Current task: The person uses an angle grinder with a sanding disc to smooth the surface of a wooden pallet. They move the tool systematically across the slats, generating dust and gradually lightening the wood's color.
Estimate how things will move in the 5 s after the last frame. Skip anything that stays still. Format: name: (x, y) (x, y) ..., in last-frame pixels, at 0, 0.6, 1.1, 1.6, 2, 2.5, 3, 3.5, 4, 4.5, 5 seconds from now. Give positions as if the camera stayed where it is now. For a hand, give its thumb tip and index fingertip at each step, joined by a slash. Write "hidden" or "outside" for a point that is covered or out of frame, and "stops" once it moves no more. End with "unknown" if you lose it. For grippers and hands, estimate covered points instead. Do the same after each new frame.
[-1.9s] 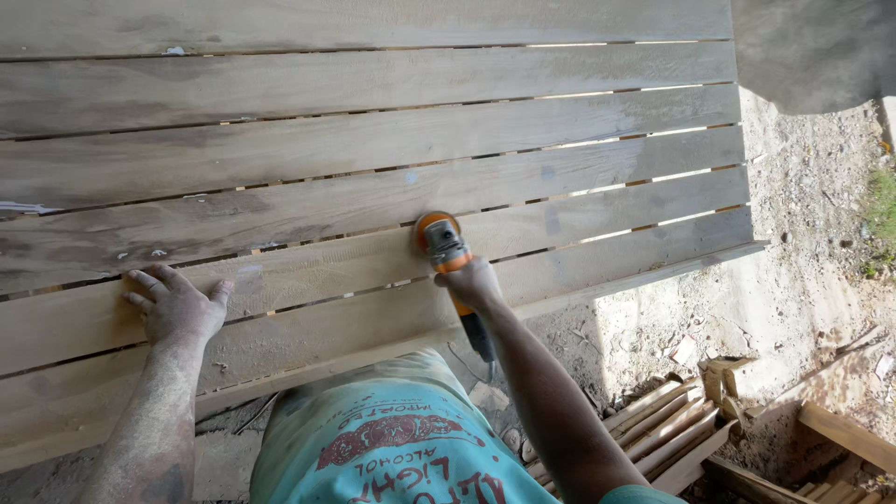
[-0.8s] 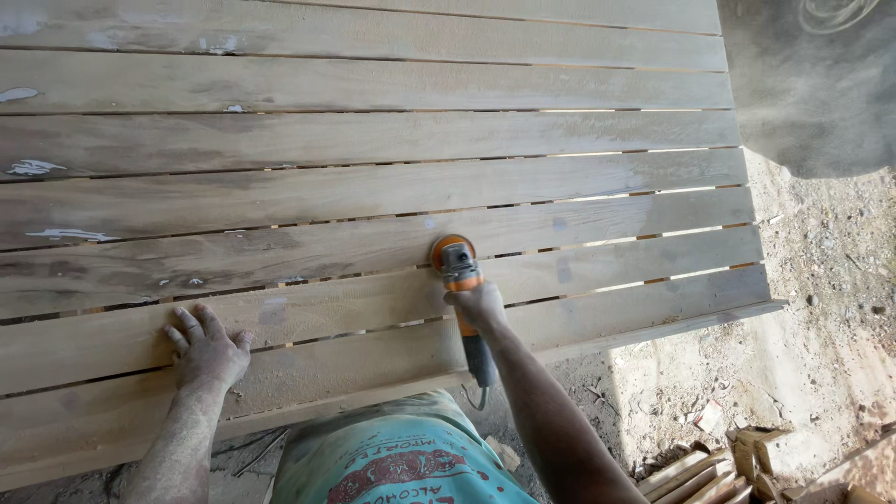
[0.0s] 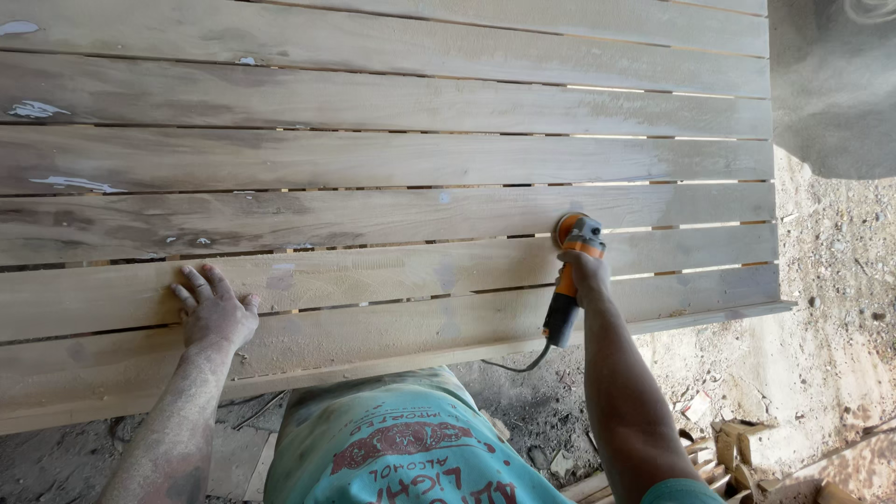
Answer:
orange angle grinder: (575, 263) (389, 259) (569, 252) (545, 251) (359, 242) (476, 250) (631, 249) (449, 244) (286, 365) (414, 313) (578, 255)
left hand: (254, 297)/(205, 265) (252, 301)/(208, 260) (236, 305)/(190, 267) (235, 311)/(189, 272) (280, 281)/(233, 239) (465, 303)/(467, 237) (603, 305)/(600, 255) (460, 300)/(426, 255) (342, 404)/(261, 380) (445, 371)/(388, 326) (569, 308)/(547, 255)
right hand: (560, 258)/(567, 259) (378, 273)/(392, 269) (551, 248)/(558, 248) (530, 246)/(537, 241) (341, 257)/(358, 250) (455, 236)/(466, 249) (618, 244)/(623, 246) (438, 246)/(436, 243) (271, 375)/(270, 360) (399, 321)/(396, 315) (564, 254)/(555, 256)

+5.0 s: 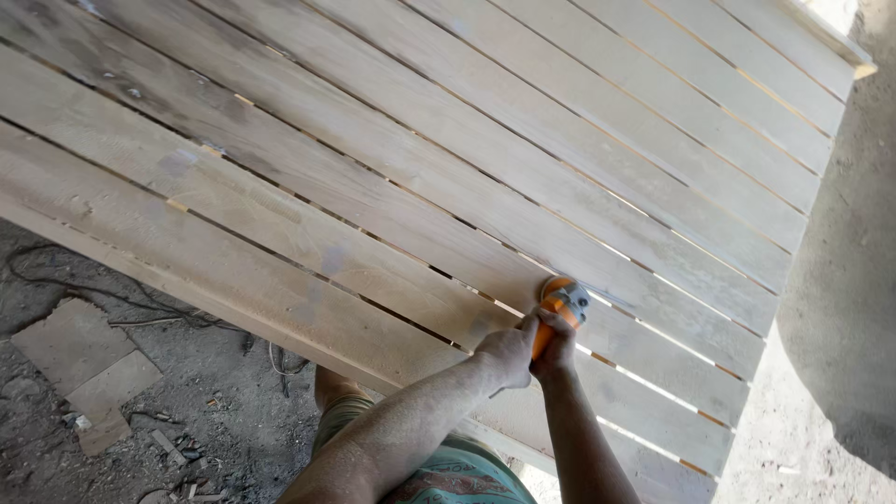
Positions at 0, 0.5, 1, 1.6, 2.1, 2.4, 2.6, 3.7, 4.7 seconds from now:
orange angle grinder: (553, 319) (382, 281) (96, 226) (372, 270) (561, 395) (491, 363) (467, 362) (698, 500) (628, 472)
left hand: (518, 368)/(524, 305) (368, 350)/(356, 285) (131, 310)/(58, 240) (360, 345)/(340, 270) (527, 450)/(532, 381) (486, 435)/(466, 367) (473, 427)/(444, 364) outside/(673, 491) outside/(601, 482)
right hand: (540, 310)/(531, 310) (373, 280)/(367, 283) (68, 235)/(76, 233) (355, 286)/(355, 276) (549, 391)/(543, 387) (478, 368)/(473, 362) (452, 363)/(446, 357) (686, 497)/(678, 488) (617, 482)/(608, 472)

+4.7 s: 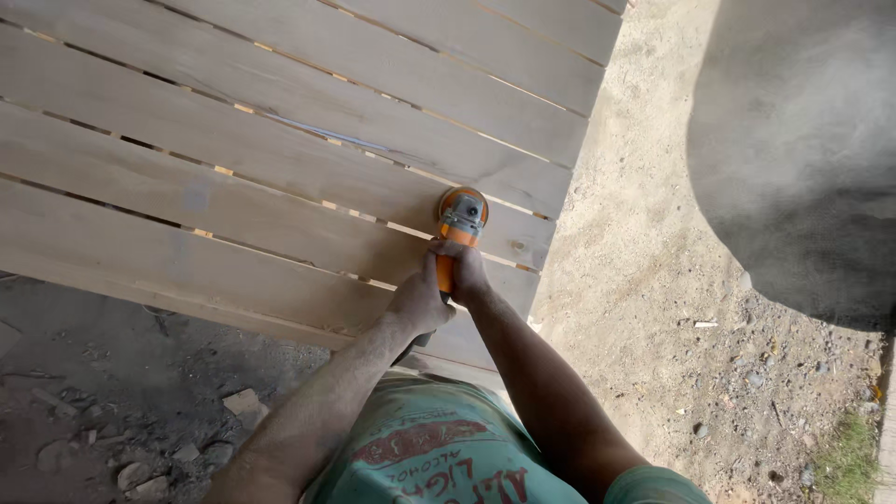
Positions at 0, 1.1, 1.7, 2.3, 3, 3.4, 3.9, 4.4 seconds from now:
orange angle grinder: (452, 245) (415, 264) (275, 254) (475, 286) (397, 278) (312, 267) (468, 271) (505, 284)
left hand: (449, 317)/(429, 261) (417, 322)/(395, 268) (301, 318)/(256, 267) (461, 343)/(451, 281) (397, 339)/(375, 279) (329, 332)/(293, 276) (458, 331)/(444, 269) (480, 341)/(476, 307)
right hand: (439, 254)/(435, 251) (399, 268)/(398, 264) (255, 265)/(260, 256) (463, 283)/(459, 282) (380, 283)/(382, 273) (288, 278)/(294, 268) (452, 275)/(450, 268) (491, 283)/(484, 280)

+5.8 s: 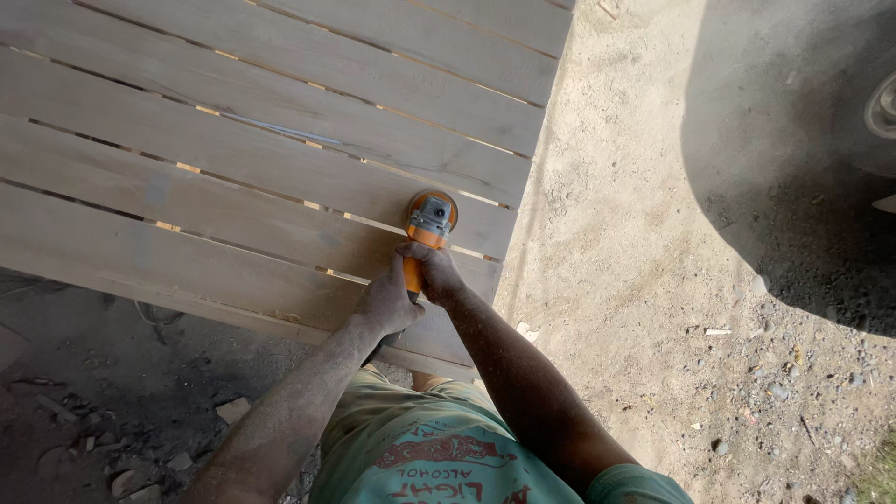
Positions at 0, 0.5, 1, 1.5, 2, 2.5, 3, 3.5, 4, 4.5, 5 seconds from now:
orange angle grinder: (421, 246) (476, 290) (323, 267) (55, 232) (175, 227) (353, 234) (10, 196) (48, 202) (293, 213) (76, 171) outside
left hand: (420, 313)/(400, 256) (461, 349)/(451, 293) (332, 332)/(302, 269) (94, 303)/(25, 244) (199, 301)/(150, 240) (346, 306)/(337, 238) (40, 273)/outside (69, 283)/(24, 221) (283, 276)/(270, 215) (104, 246)/(50, 184) outside
right hand: (406, 248)/(406, 241) (464, 281)/(457, 281) (302, 269)/(308, 260) (22, 241)/(47, 232) (150, 236)/(162, 231) (346, 234)/(343, 235) outside/(5, 200) (30, 209)/(52, 210) (272, 205)/(271, 208) (55, 174)/(68, 175) outside

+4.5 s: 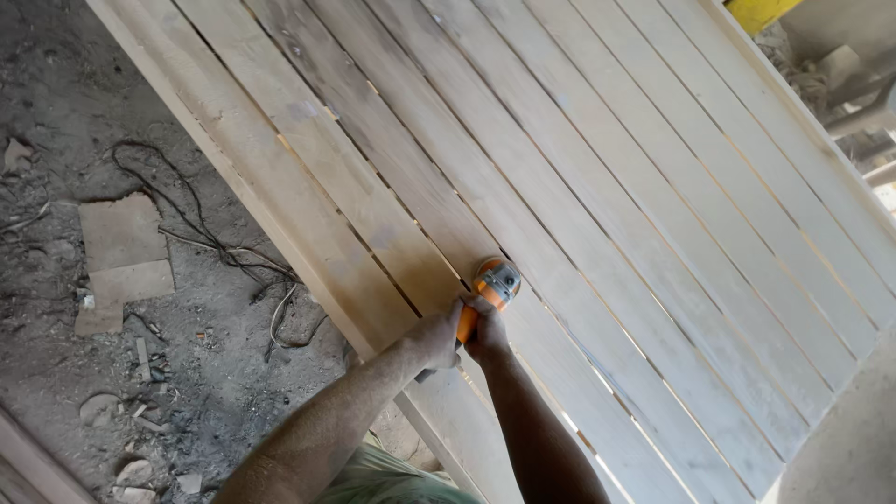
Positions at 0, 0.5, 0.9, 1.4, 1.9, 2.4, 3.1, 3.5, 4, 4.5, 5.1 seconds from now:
orange angle grinder: (480, 301) (361, 144) (405, 214) (567, 396) outside (443, 382) outside outside outside (405, 425) outside
left hand: (454, 357)/(456, 294) (338, 207)/(333, 138) (379, 273)/(378, 202) (528, 451)/(544, 386) outside/(558, 496) (429, 445)/(419, 373) outside outside outside outside/(378, 430) outside
right hand: (468, 294)/(464, 293) (349, 137)/(345, 142) (389, 207)/(389, 209) (552, 391)/(546, 388) outside/(566, 499) (429, 376)/(427, 369) outside outside outside (387, 418)/(388, 412) outside

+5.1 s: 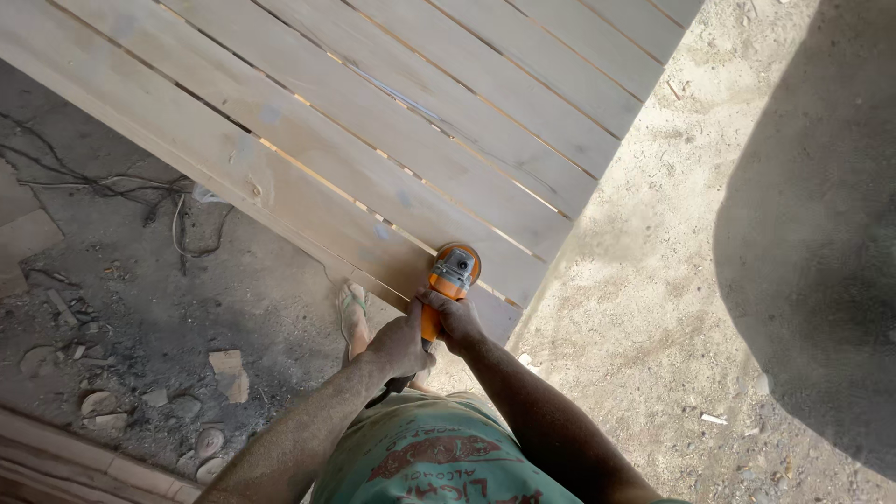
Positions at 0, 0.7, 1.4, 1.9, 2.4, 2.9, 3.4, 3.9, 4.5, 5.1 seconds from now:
orange angle grinder: (441, 294) (521, 329) (363, 245) (520, 325) (496, 306) (478, 277) (527, 294) (410, 251) (539, 311) (356, 207)
left hand: (428, 359)/(412, 295) (495, 388)/(495, 320) (360, 311)/(337, 251) (491, 383)/(490, 324) (469, 366)/(466, 300) (467, 339)/(457, 275) (501, 348)/(504, 288) (411, 320)/(384, 256) (503, 364)/(514, 299) (355, 276)/(332, 206)
right hand: (424, 291)/(426, 291) (512, 322)/(506, 320) (343, 245)/(350, 249) (509, 316)/(505, 315) (484, 301)/(478, 301) (466, 270)/(461, 272) (520, 285)/(509, 287) (394, 251)/(395, 254) (535, 303)/(523, 302) (335, 200)/(341, 204)

